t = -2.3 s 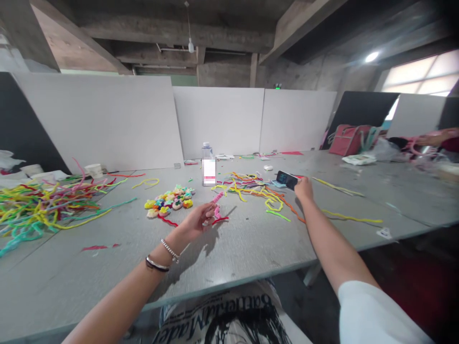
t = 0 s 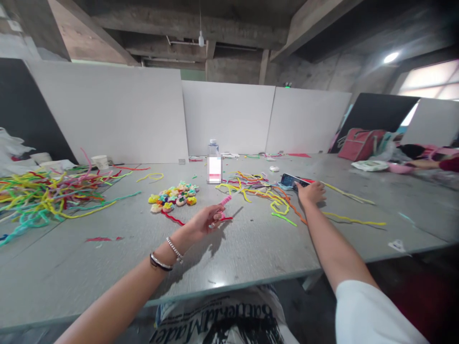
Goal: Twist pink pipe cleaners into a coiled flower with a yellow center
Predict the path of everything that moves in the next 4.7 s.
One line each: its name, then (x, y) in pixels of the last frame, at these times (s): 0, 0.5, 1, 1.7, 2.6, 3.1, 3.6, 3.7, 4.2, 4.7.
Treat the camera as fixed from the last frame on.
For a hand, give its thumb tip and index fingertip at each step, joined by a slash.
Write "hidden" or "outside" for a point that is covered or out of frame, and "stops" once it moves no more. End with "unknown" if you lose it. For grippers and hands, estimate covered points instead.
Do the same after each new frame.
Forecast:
long yellow pipe cleaner: (352, 221) (352, 221) (352, 221) (352, 221) (352, 221) (352, 221) (347, 219) (340, 214) (327, 209) (322, 209)
left hand: (223, 206)/(219, 212) (224, 206)/(222, 211) (224, 207)/(221, 211) (225, 208)/(221, 212) (225, 207)/(222, 211) (225, 207)/(222, 211) (225, 208)/(221, 212) (225, 207)/(221, 212) (226, 208)/(228, 212) (227, 215)/(222, 222)
right hand: (296, 182)/(315, 182) (299, 192)/(308, 184) (299, 192)/(309, 183) (298, 190)/(308, 183) (306, 184)/(307, 184) unknown

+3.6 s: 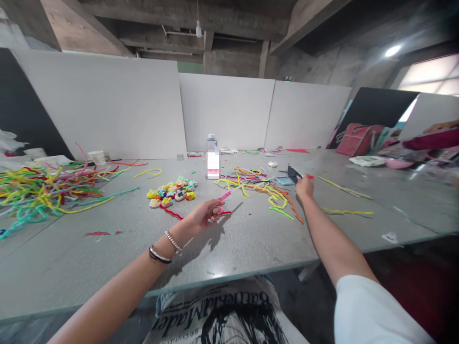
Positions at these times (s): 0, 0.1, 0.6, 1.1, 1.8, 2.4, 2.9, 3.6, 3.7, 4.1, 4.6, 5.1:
smartphone with light blue back: (294, 175) (286, 175) (281, 176) (287, 182) stops
coiled pink pipe cleaner: (224, 196) (225, 196) (225, 194) hidden hidden (244, 186) (249, 185) (252, 184) (252, 184) (253, 182) (259, 175) (249, 187)
thin metal rod: (228, 193) (228, 193) (228, 189) hidden hidden (245, 180) (237, 197) (236, 202) (236, 202) (235, 203) (240, 198) (245, 210)
long yellow pipe cleaner: (343, 212) (337, 207) (324, 203) (320, 202) stops
left hand: (223, 202)/(219, 206) (223, 202)/(219, 206) (225, 203)/(226, 206) (226, 210)/(221, 216) (228, 213)/(224, 218) (227, 212)/(225, 216) (229, 211)/(226, 215) (231, 212)/(227, 213) (231, 212)/(227, 213) (231, 213)/(227, 213) (232, 215)/(228, 215) (234, 225)/(228, 227)
right hand: (299, 178)/(300, 175) (293, 181)/(291, 176) (288, 175)/(285, 167) (228, 206)/(211, 201) (226, 203)/(213, 199) (228, 204)/(216, 201) (231, 201)/(218, 200) (233, 201)/(224, 200) (234, 201)/(225, 200) (235, 200)/(225, 200) (245, 189)/(236, 187) (268, 172)/(263, 171)

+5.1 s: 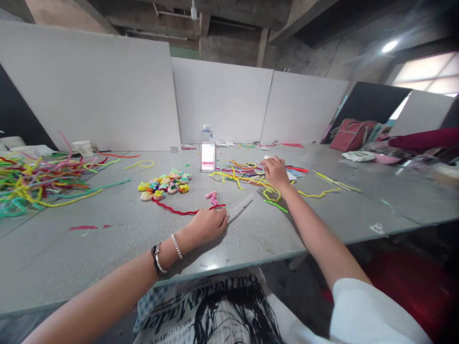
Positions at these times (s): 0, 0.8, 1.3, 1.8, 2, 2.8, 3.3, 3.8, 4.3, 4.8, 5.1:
coiled pink pipe cleaner: (244, 180) (227, 202) (227, 202) (223, 209) stops
thin metal rod: (239, 204) (241, 211) (235, 219) stops
tangle of yellow, orange and green pipe cleaners: (270, 192) (270, 192) (270, 192) (270, 192) (270, 192) (268, 191) (272, 193) (273, 193) (273, 193) (273, 192) (265, 183)
left hand: (228, 218)/(222, 220) (231, 220)/(222, 221) (220, 202)/(216, 203) (220, 204)/(216, 196) (221, 207)/(217, 196) (217, 206)/(218, 199) stops
right hand: (264, 165)/(259, 165) (231, 185)/(227, 179) (232, 194)/(226, 193) (221, 205)/(222, 200) (222, 200)/(223, 196) (255, 183)/(254, 179) (267, 168)/(265, 162) (270, 169)/(265, 166) (268, 182)/(263, 179) (266, 178)/(262, 178) (272, 167)/(269, 164)

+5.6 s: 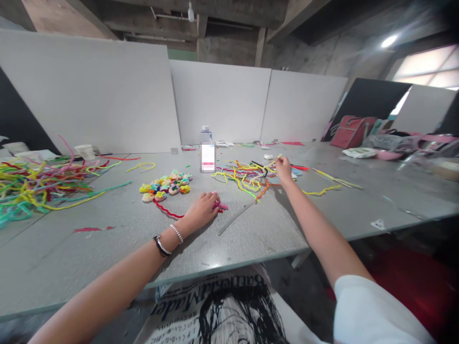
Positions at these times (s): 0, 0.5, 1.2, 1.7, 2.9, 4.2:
right hand: (276, 159)/(276, 161) (274, 160)/(275, 161) (266, 172)/(263, 167) (256, 185)/(253, 182) (247, 185)/(240, 179) (268, 167)/(268, 162)

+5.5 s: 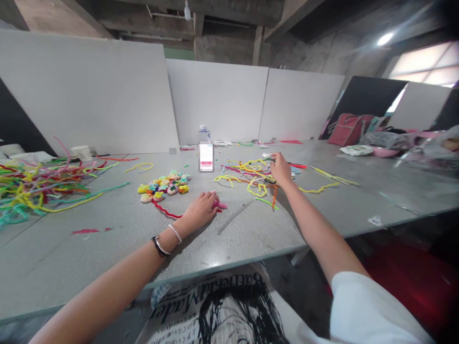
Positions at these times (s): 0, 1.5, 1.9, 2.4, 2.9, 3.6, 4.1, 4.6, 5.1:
yellow pipe cleaner: (227, 178) (227, 178) (227, 175) (199, 160) (230, 174) (237, 168) (237, 164) (241, 173) (240, 170)
left hand: (216, 207)/(219, 203) (216, 208)/(219, 203) (216, 208)/(218, 203) (204, 178)/(184, 159) (214, 193)/(220, 189) (213, 198)/(216, 195) (210, 196)/(217, 196) (215, 206)/(216, 209) (221, 202)/(222, 197)
right hand: (274, 163)/(271, 155) (243, 183)/(237, 179) (244, 183)/(238, 179) (237, 178)/(223, 168) (235, 180)/(222, 170) (243, 168)/(236, 156) (247, 165)/(242, 160) (249, 164)/(246, 164) (250, 164)/(247, 163)

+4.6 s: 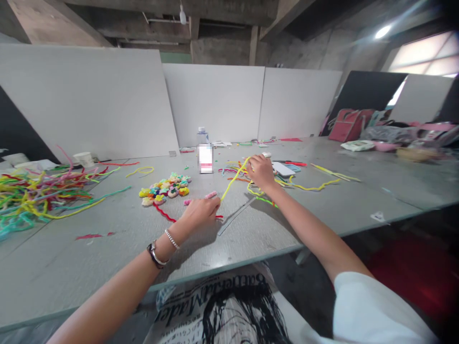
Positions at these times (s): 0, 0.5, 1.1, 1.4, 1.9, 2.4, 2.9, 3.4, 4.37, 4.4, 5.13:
yellow pipe cleaner: (237, 175) (235, 172) (242, 169) (244, 167) (244, 172) (247, 178) (251, 181) (247, 184) (243, 183) (247, 185) (252, 200)
left hand: (215, 207)/(216, 211) (221, 203)/(222, 198) (215, 202)/(218, 194) (210, 198)/(215, 186) (216, 205)/(220, 199) (218, 216)/(230, 203) (223, 219)/(234, 207) (238, 231)/(238, 231) (209, 211)/(209, 211) (210, 211)/(209, 211) (210, 206)/(207, 204)
right hand: (248, 164)/(245, 164) (250, 164)/(246, 164) (258, 161)/(254, 148) (263, 160)/(261, 142) (262, 162)/(260, 147) (251, 164)/(255, 150) (258, 158)/(257, 147) (249, 172)/(248, 158) (246, 170)/(245, 156) (245, 169)/(245, 155) (231, 188)/(224, 185)

